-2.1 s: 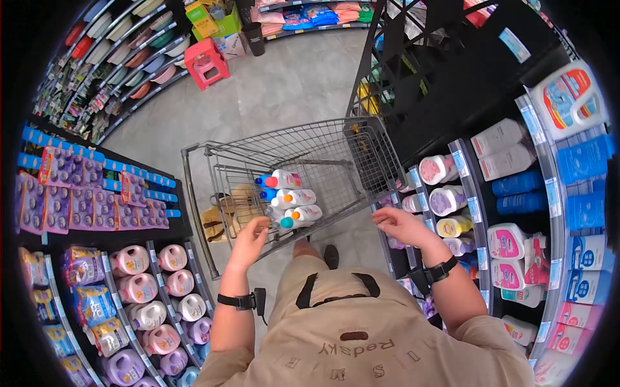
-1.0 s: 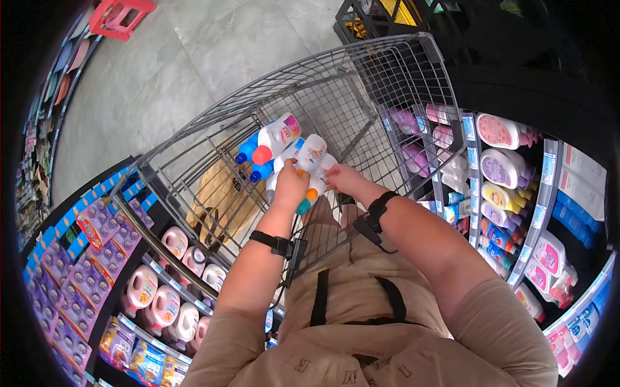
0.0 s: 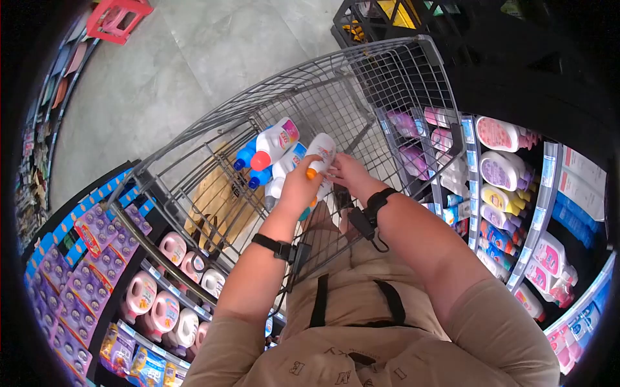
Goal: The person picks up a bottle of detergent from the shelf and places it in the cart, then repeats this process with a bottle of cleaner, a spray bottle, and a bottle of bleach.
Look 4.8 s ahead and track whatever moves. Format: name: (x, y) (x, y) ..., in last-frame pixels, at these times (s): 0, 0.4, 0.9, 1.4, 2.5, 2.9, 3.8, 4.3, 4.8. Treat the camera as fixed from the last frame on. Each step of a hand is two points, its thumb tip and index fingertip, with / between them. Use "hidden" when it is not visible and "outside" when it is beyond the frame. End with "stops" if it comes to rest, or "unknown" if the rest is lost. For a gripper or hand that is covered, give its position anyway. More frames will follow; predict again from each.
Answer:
white Mr Muscle bottle with orange cap: (320, 155) (333, 185) (358, 250) (421, 375) outside outside (460, 370) (466, 363) (470, 353)
left hand: (321, 173)/(317, 158) (323, 220)/(325, 200) (349, 309)/(350, 279) outside outside outside (456, 379)/(470, 367) (462, 370)/(473, 360) (466, 361)/(478, 350)
right hand: (334, 155)/(331, 155) (359, 143)/(345, 151) (394, 185)/(373, 188) (452, 350)/(435, 334) outside outside (455, 378)/(458, 370) (462, 371)/(464, 362) (468, 361)/(467, 353)

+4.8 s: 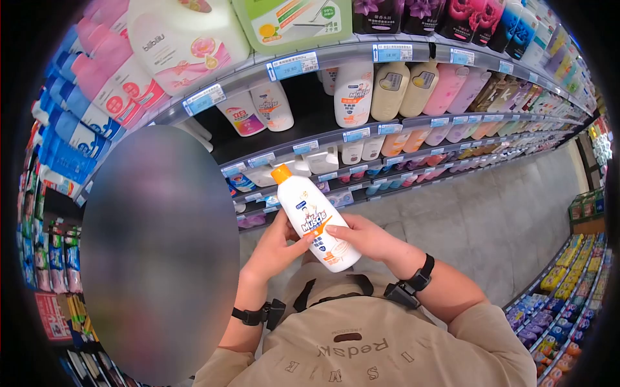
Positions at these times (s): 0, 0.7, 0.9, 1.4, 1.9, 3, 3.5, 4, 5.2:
white Mr Muscle bottle with orange cap: (315, 220) (295, 141) (290, 133) (302, 120) (322, 112) (321, 107) stops
left hand: (313, 238)/(303, 203) (295, 164)/(290, 139) (290, 146)/(291, 120) (295, 135)/(298, 111) (313, 120)/(308, 107) (293, 168)/(281, 151) (266, 202)/(256, 185) (201, 312)/(188, 305) (209, 375)/(203, 373)
right hand: (326, 228)/(318, 226) (305, 159)/(306, 139) (304, 144)/(303, 119) (313, 132)/(320, 108) (343, 147)/(339, 127) (399, 172)/(390, 167) (373, 177)/(363, 175) (292, 243)/(283, 242) (212, 306)/(211, 305)

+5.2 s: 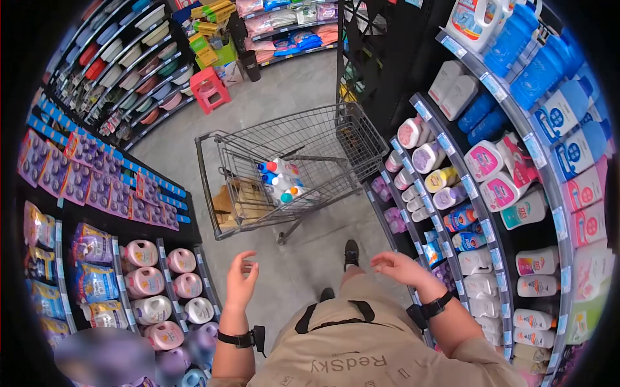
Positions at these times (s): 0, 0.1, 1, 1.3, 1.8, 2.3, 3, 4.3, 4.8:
white Mr Muscle bottle with orange cap: (295, 192) (295, 192) (295, 192) (295, 192) (304, 189) (310, 192) (316, 174) (360, 157) (373, 138)
left hand: (257, 266)/(253, 255) (257, 255)/(253, 243) (276, 196)/(273, 186) (281, 180)/(278, 173) (292, 186)/(289, 186) (307, 190)/(303, 188) (304, 165)/(309, 160) (353, 121)/(341, 104) (390, 141)/(384, 128)
right hand: (377, 270)/(371, 263) (377, 254)/(371, 247) (380, 173)/(375, 172) (362, 158)/(357, 159) (314, 161)/(312, 166) (307, 189)/(309, 194) (323, 163)/(326, 172) (396, 180)/(378, 170) (401, 174)/(389, 160)

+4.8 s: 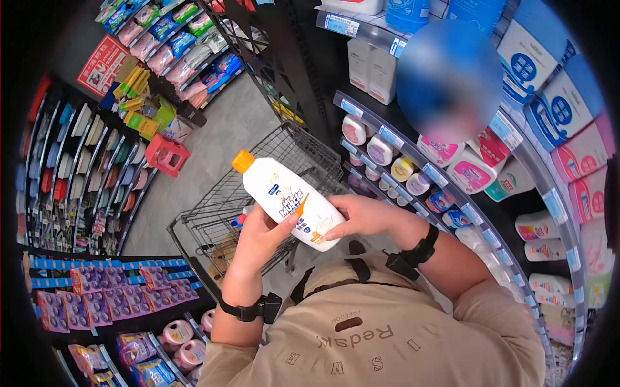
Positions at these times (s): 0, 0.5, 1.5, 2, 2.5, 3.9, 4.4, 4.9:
white Mr Muscle bottle with orange cap: (290, 201) (276, 275) (359, 337) (452, 356) (496, 359) (541, 272) (542, 270) (543, 264)
left hand: (296, 217)/(290, 195) (281, 285)/(282, 263) (354, 348)/(362, 329) (441, 366)/(454, 349) (485, 369)/(498, 353) (528, 273)/(537, 259) (535, 271)/(541, 255) (532, 266)/(539, 252)
right hand: (325, 240)/(314, 218) (303, 308)/(304, 282) (361, 361)/(373, 341) (438, 368)/(454, 350) (480, 367)/(494, 351) (525, 296)/(542, 275) (526, 307)/(539, 287) (517, 350)/(528, 334)

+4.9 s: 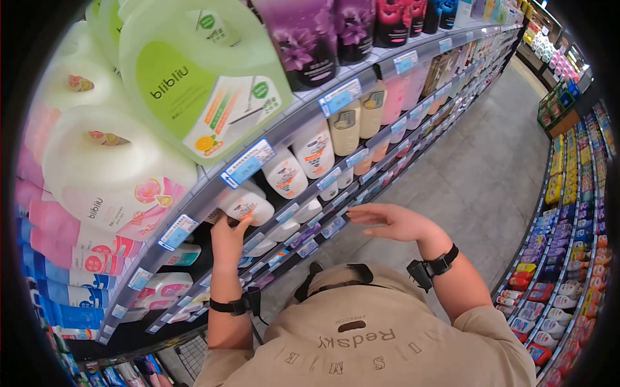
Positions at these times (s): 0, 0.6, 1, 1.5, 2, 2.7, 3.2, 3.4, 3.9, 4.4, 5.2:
left hand: (249, 221)/(237, 206) (284, 303)/(268, 293) (274, 346)/(263, 338) outside/(261, 384) outside outside outside outside outside outside (261, 386)/outside
right hand: (367, 235)/(350, 211) (401, 259)/(385, 249) (381, 279)/(364, 273) (351, 320)/(336, 314) outside outside outside outside outside outside (256, 381)/(260, 377)

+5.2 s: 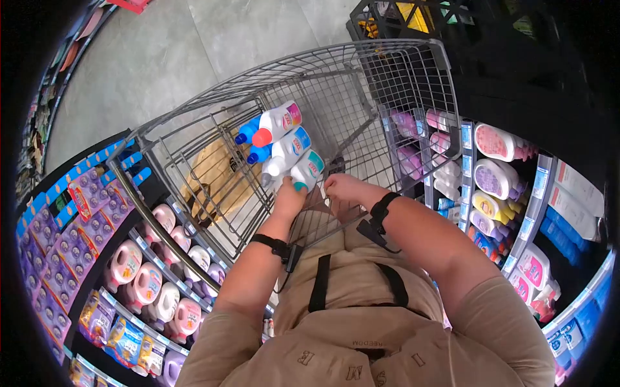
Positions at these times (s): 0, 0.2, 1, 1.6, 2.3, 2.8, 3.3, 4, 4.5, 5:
white bottle with teal cap: (307, 169) (307, 169) (328, 180) (335, 267) (363, 373) (367, 369) (408, 365) (467, 346) (488, 342) (502, 328)
left hand: (305, 188)/(290, 178) (313, 185)/(295, 180) (314, 216)/(306, 195) (288, 302)/(270, 277) outside/(364, 377) outside/(368, 377) (391, 376)/(412, 365) (463, 349)/(477, 345) (488, 341)/(497, 344) (503, 327)/(512, 329)
right hand: (324, 191)/(324, 190) (322, 185)/(323, 184) (354, 146)/(355, 147) (396, 256)/(371, 235) (375, 379)/(371, 358) (357, 380)/(363, 362) (397, 379)/(409, 364) (462, 352)/(476, 347) (483, 346)/(495, 346) (497, 334)/(509, 331)

